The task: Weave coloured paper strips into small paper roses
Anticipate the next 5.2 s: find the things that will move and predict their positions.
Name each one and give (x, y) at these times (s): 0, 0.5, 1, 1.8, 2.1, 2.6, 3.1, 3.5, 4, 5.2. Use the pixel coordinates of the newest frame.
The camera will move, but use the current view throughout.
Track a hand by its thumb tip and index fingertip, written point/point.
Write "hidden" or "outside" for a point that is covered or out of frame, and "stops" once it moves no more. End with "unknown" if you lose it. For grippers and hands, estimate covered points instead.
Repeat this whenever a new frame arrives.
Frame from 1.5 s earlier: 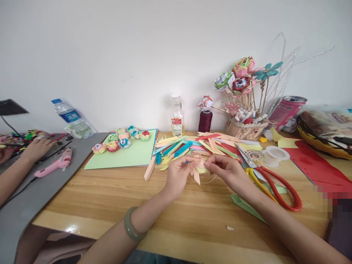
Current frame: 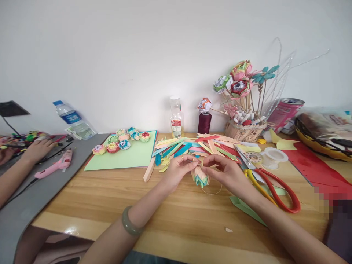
partly woven yellow, peach and teal paper rose: (201, 175) (198, 173) (193, 167) (199, 175) (201, 182) (200, 184) (200, 184) (200, 183) (202, 177) (198, 163)
left hand: (199, 163)/(199, 164) (200, 165)/(198, 161) (192, 157)/(190, 156) (202, 168)/(194, 166) (200, 168)/(198, 167) (201, 172)/(196, 169) (201, 172)/(196, 169) (201, 171)/(195, 169) (198, 167)/(197, 166) (197, 168)/(201, 158)
right hand: (201, 167)/(203, 167) (204, 162)/(202, 164) (208, 156)/(204, 156) (202, 167)/(201, 169) (203, 166)/(203, 170) (199, 171)/(202, 172) (198, 174)/(202, 173) (198, 171)/(203, 173) (202, 166)/(205, 168) (205, 161)/(209, 172)

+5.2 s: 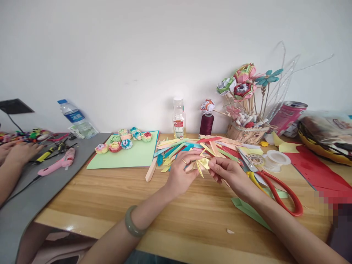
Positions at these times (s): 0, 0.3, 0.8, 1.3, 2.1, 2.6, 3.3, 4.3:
partly woven yellow, peach and teal paper rose: (200, 164) (200, 164) (196, 159) (207, 170) (207, 179) (201, 179) stops
left hand: (200, 169)/(204, 159) (202, 168)/(201, 159) (200, 165)/(194, 155) (203, 168)/(202, 160) (205, 168)/(204, 168) (200, 170)/(204, 167) (199, 170)/(203, 170) (198, 170)/(202, 170)
right hand: (208, 162)/(212, 174) (207, 163)/(212, 174) (203, 165)/(211, 177) (211, 158)/(205, 157) (206, 164)/(204, 165) (203, 169)/(199, 167) (208, 171)/(198, 169) (205, 172)/(203, 172)

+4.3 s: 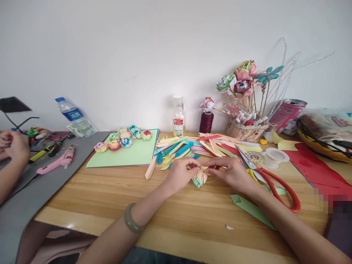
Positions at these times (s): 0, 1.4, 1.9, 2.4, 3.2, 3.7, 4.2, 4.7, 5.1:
partly woven yellow, peach and teal paper rose: (200, 177) (205, 188) (209, 185) (205, 183) (204, 185) (203, 182) (204, 178) (197, 164) (196, 163)
left hand: (198, 168)/(201, 168) (205, 173)/(203, 171) (206, 172)/(203, 170) (206, 172)/(202, 169) (204, 174)/(201, 171) (202, 169)/(201, 167) (212, 183)/(212, 162) (198, 170)/(199, 155) (199, 169)/(195, 160)
right hand: (205, 169)/(202, 170) (206, 177)/(207, 177) (206, 170)/(208, 173) (204, 171)/(207, 171) (201, 173)/(205, 174) (208, 170)/(205, 172) (210, 169)/(208, 173) (204, 164)/(207, 172) (201, 165)/(205, 175)

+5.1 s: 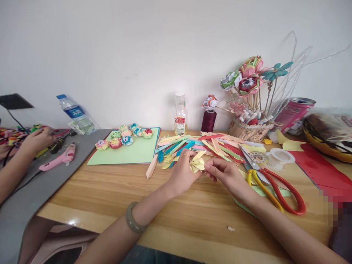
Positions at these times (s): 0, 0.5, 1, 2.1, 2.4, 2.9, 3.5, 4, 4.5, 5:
partly woven yellow, peach and teal paper rose: (197, 163) (196, 162) (200, 161) (200, 177) (208, 183) (206, 182) (205, 180) (206, 183) stops
left hand: (201, 168)/(197, 159) (204, 170)/(196, 157) (197, 156)/(202, 153) (204, 162)/(205, 168) (207, 170)/(208, 170) (209, 172)/(208, 170) (207, 169)/(205, 167) (207, 170)/(201, 170) stops
right hand: (203, 164)/(207, 175) (203, 164)/(205, 173) (219, 152)/(218, 162) (208, 165)/(213, 171) (208, 166)/(212, 172) (206, 166)/(206, 170) (205, 167)/(203, 169) (208, 170)/(211, 171) (206, 172)/(210, 173) (204, 170)/(205, 172)

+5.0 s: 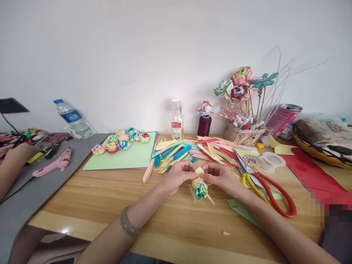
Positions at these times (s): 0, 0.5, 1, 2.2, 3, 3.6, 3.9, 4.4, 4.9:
partly woven yellow, peach and teal paper rose: (199, 188) (198, 184) (203, 182) (196, 172) (199, 171) (197, 168) (202, 181) stops
left hand: (201, 175)/(196, 173) (200, 170)/(195, 171) (207, 184)/(210, 169) (208, 180)/(198, 166) (204, 185)/(205, 163) (195, 164)/(193, 147) (202, 186)/(200, 149) (202, 191)/(200, 150) (203, 181)/(209, 163)
right hand: (198, 175)/(200, 176) (200, 173)/(200, 177) (209, 171)/(205, 176) (203, 167)/(207, 176) (203, 172)/(194, 160) (209, 160)/(207, 159) (204, 165)/(196, 163) (202, 169)/(198, 168) (204, 166)/(206, 171)

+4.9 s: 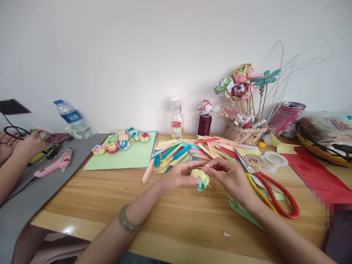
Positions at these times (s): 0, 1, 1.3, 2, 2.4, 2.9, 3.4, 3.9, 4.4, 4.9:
partly woven yellow, peach and teal paper rose: (200, 179) (196, 187) (195, 183) (196, 185) (195, 186) (196, 187) (195, 187) (196, 187) (197, 180) (191, 166)
left hand: (202, 182)/(208, 163) (198, 177)/(195, 174) (198, 173)/(194, 170) (196, 174)/(196, 173) (194, 175)/(195, 175) (198, 175)/(193, 175) (200, 174)/(193, 175) (200, 176)/(195, 174) (200, 170)/(202, 169) (197, 172)/(197, 155)
right hand: (203, 167)/(206, 171) (198, 177)/(201, 177) (197, 175)/(202, 175) (197, 174)/(198, 177) (198, 174)/(199, 178) (195, 176)/(202, 178) (195, 176)/(201, 178) (194, 176)/(200, 179) (199, 172)/(203, 175) (204, 162)/(202, 169)

